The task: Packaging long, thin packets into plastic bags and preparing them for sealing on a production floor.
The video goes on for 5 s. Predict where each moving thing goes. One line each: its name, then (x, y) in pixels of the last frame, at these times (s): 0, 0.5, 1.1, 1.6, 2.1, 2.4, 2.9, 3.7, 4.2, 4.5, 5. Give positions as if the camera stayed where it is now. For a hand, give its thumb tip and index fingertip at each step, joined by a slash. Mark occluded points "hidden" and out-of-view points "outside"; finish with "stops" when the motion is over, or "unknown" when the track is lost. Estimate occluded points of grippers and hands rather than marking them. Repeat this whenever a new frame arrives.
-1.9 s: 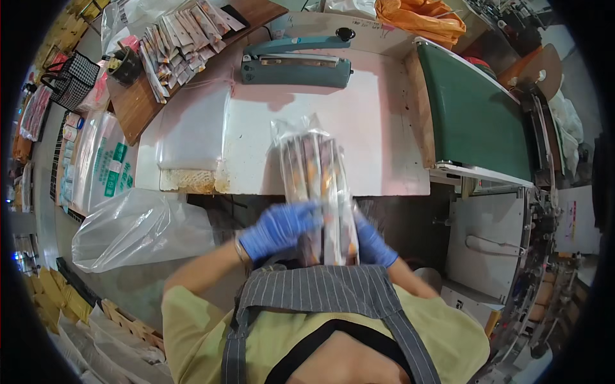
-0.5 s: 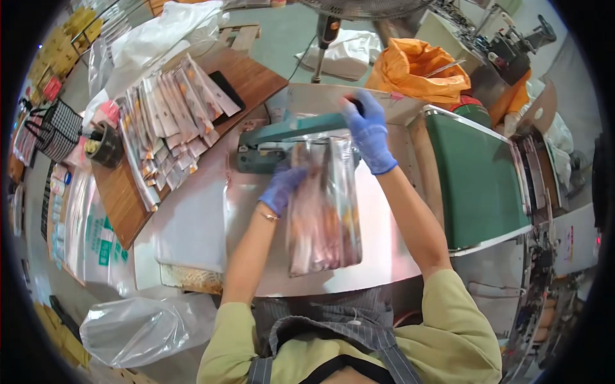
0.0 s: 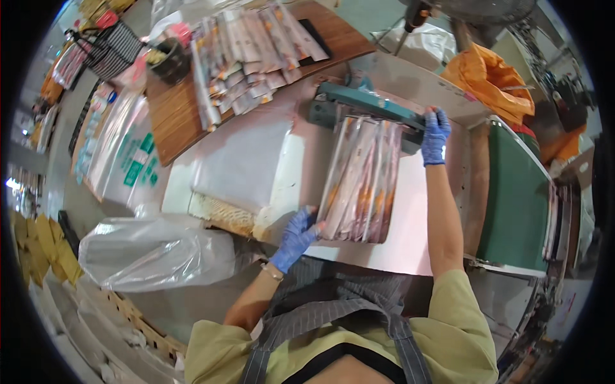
clear bag filled with long packets: (361, 179) (293, 222) (288, 231) (370, 206) stops
small clear plastic bag: (242, 161) (227, 176) (239, 174) (279, 168) hidden hidden hidden hidden hidden hidden (268, 162)
left hand: (319, 221)/(317, 209) (267, 173)/(264, 168) (257, 159)/(240, 136) (256, 164)/(258, 150) outside outside outside (363, 226)/(379, 213) (368, 221)/(386, 206) (372, 222)/(385, 211) (378, 218)/(394, 200)
right hand: (429, 108)/(430, 107) (306, 204)/(313, 191) (303, 199)/(304, 191) (342, 170)/(363, 144) (409, 250)/(422, 241) (412, 247)/(424, 238) (412, 248)/(425, 238) (416, 253)/(431, 242) (422, 254)/(435, 244) (423, 256)/(437, 246) (485, 243)/(498, 234)

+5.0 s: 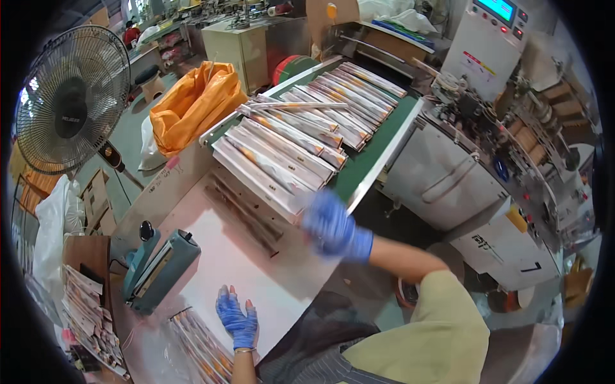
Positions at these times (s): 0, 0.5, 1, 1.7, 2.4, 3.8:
bundle of long thin packets: (306, 134) (300, 151) (272, 170) (248, 295) (244, 297) (259, 293)
left hand: (247, 305)/(233, 289) (246, 266)/(231, 248) (212, 211)/(213, 206) (244, 266)/(223, 251) (248, 269)/(215, 247) (257, 274)/(234, 263)
right hand: (307, 229)/(295, 218) (382, 81)/(391, 82) (270, 131)/(278, 127) (237, 258)/(235, 257) (232, 250)/(234, 237) (255, 268)/(255, 259)

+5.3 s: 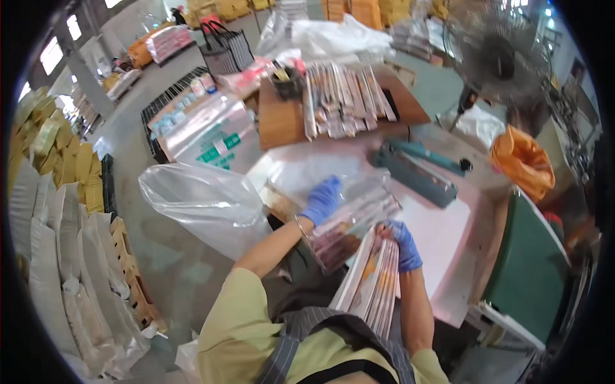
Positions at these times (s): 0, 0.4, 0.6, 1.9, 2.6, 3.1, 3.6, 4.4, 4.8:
clear bag filled with long packets: (348, 230) (348, 230) (348, 230) (348, 230) (348, 230) (348, 230) (348, 230) (365, 251) (146, 151)
bundle of long thin packets: (372, 278) (382, 280) (403, 282) (431, 211) (423, 245) (397, 217) (377, 209) (362, 221) (145, 146)
small clear plastic bag: (341, 192) (386, 217) (402, 250) (440, 205) (430, 231) (401, 208) (381, 203) (358, 213) (139, 146)
large translucent plastic sack: (207, 206) (207, 206) (207, 206) (207, 206) (207, 206) (207, 206) (207, 206) (207, 206) (217, 230)
left hand: (339, 195)/(336, 182) (376, 254)/(388, 247) (381, 289)/(393, 280) (443, 174)/(429, 165) (428, 233)/(429, 226) (401, 189)/(401, 190) (374, 175)/(378, 178) (333, 247)/(322, 202) (153, 170)/(145, 160)
right hand: (388, 228)/(381, 228) (418, 235)/(406, 227) (450, 292)/(443, 285) (508, 211)/(512, 214) (471, 169)/(473, 170) (461, 169)/(459, 169) (424, 209)/(437, 205) (370, 273)/(390, 243) (170, 189)/(185, 143)

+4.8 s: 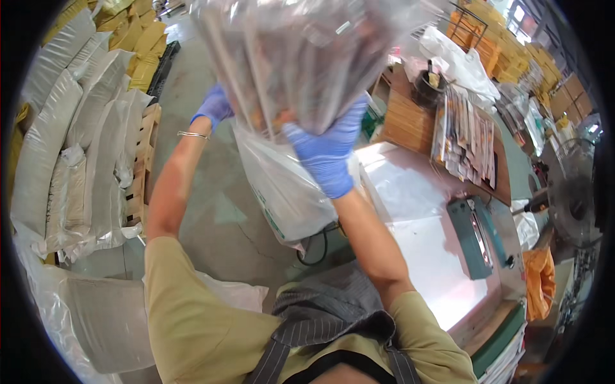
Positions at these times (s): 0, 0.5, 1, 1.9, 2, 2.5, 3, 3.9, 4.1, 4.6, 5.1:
clear bag filled with long packets: (293, 62) (283, 175) hidden hidden hidden hidden hidden hidden hidden hidden hidden
bundle of long thin packets: (303, 58) (283, 177) (295, 190) stops
small clear plastic bag: (303, 53) (283, 176) (298, 192) (298, 192) (298, 192) (298, 192) hidden hidden hidden hidden hidden
large translucent plastic sack: (283, 182) (287, 169) stops
bundle of long thin packets: (507, 357) (507, 357) (507, 357) (507, 357) (507, 357) (507, 357) (507, 357) (501, 338) (493, 318) (475, 309) (460, 307)
small clear plastic bag: (404, 187) (404, 187) (404, 185) (411, 191) (414, 194) (433, 198) (447, 225) (449, 241) stops
left hand: (256, 83)/(251, 66) (263, 118)/(276, 91) (403, 205)/(410, 192) (404, 235)/(402, 232) (413, 232)/(409, 228) (431, 226)/(434, 211) (423, 207)/(430, 193) (461, 302)/(467, 291) (487, 303)/(485, 290) (465, 315)/(472, 290) (385, 266)/(401, 274)
right hand: (297, 126)/(356, 92) (285, 186)/(291, 172) (403, 281)/(402, 275) (413, 274)/(414, 271) (418, 263)/(418, 261) (430, 235)/(430, 238) (459, 247)/(467, 256) (498, 361)/(498, 361) (494, 322)/(498, 326) (470, 303)/(466, 307) (465, 308)/(468, 321)

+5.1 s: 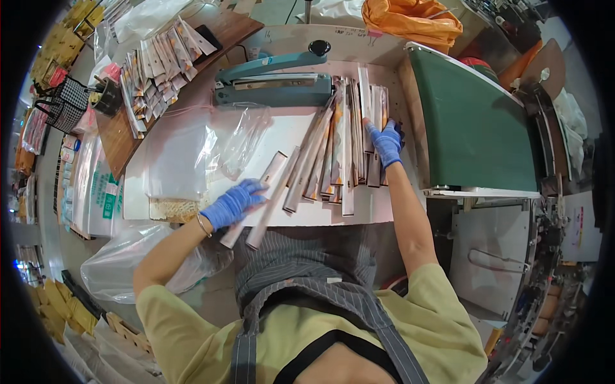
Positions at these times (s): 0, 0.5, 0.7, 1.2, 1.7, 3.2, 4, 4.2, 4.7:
bundle of long thin packets: (341, 144) (344, 139) (353, 138) (366, 89) (358, 117) (343, 165) (334, 177) (332, 153) (323, 162)
small clear plastic bag: (235, 142) (235, 142) (235, 142) (235, 142) (235, 142) (265, 134) (226, 153) stops
single long thin packet: hidden hidden hidden (395, 54) (414, 69) (389, 35) hidden hidden hidden
left hand: (251, 207)/(268, 193) (301, 155)/(282, 137) (353, 120)/(321, 114) (358, 128)/(341, 69) (341, 173)/(316, 68) (256, 146)/(256, 139) (345, 148)/(323, 127) (338, 156)/(323, 107) (327, 190)/(332, 135)
right hand: (367, 121)/(392, 120) (370, 116)/(395, 114) (365, 109)/(386, 110) (365, 114)/(368, 89) (365, 167)/(404, 78) (377, 70)/(389, 58) (350, 137)/(343, 137) (342, 143)/(339, 123) (319, 176)/(329, 111)

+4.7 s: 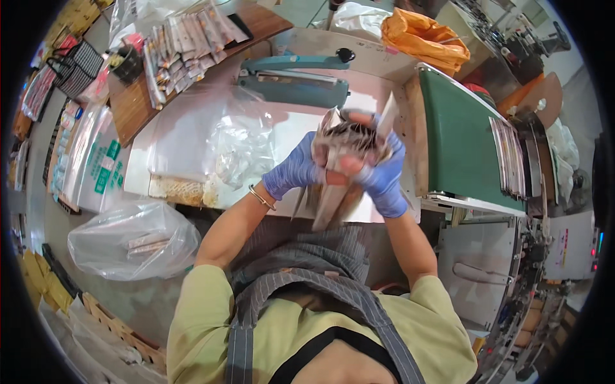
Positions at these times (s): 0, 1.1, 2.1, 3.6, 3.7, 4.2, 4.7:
teal heat sealer with lever arm: (293, 80) (293, 80) (293, 80) (293, 80) (293, 80) (278, 62) (294, 80)
bundle of long thin packets: (348, 154) (298, 236) (319, 223) (307, 109) (317, 104) (336, 121) (287, 139)
small clear plastic bag: (240, 142) (240, 142) (332, 145) (307, 92) (315, 83) (335, 115) (287, 134)
left hand: (346, 180)/(354, 133) (257, 163)/(274, 146) (288, 184)/(295, 177) (300, 100)/(292, 79) (325, 120)/(305, 93) (329, 102)/(324, 91) (267, 153)/(258, 144)
right hand: (349, 163)/(360, 110) (275, 184)/(266, 189) (323, 162)/(316, 155) (326, 75)/(329, 67) (319, 42)/(325, 42) (308, 8)/(312, 7) (344, 66)/(342, 65)

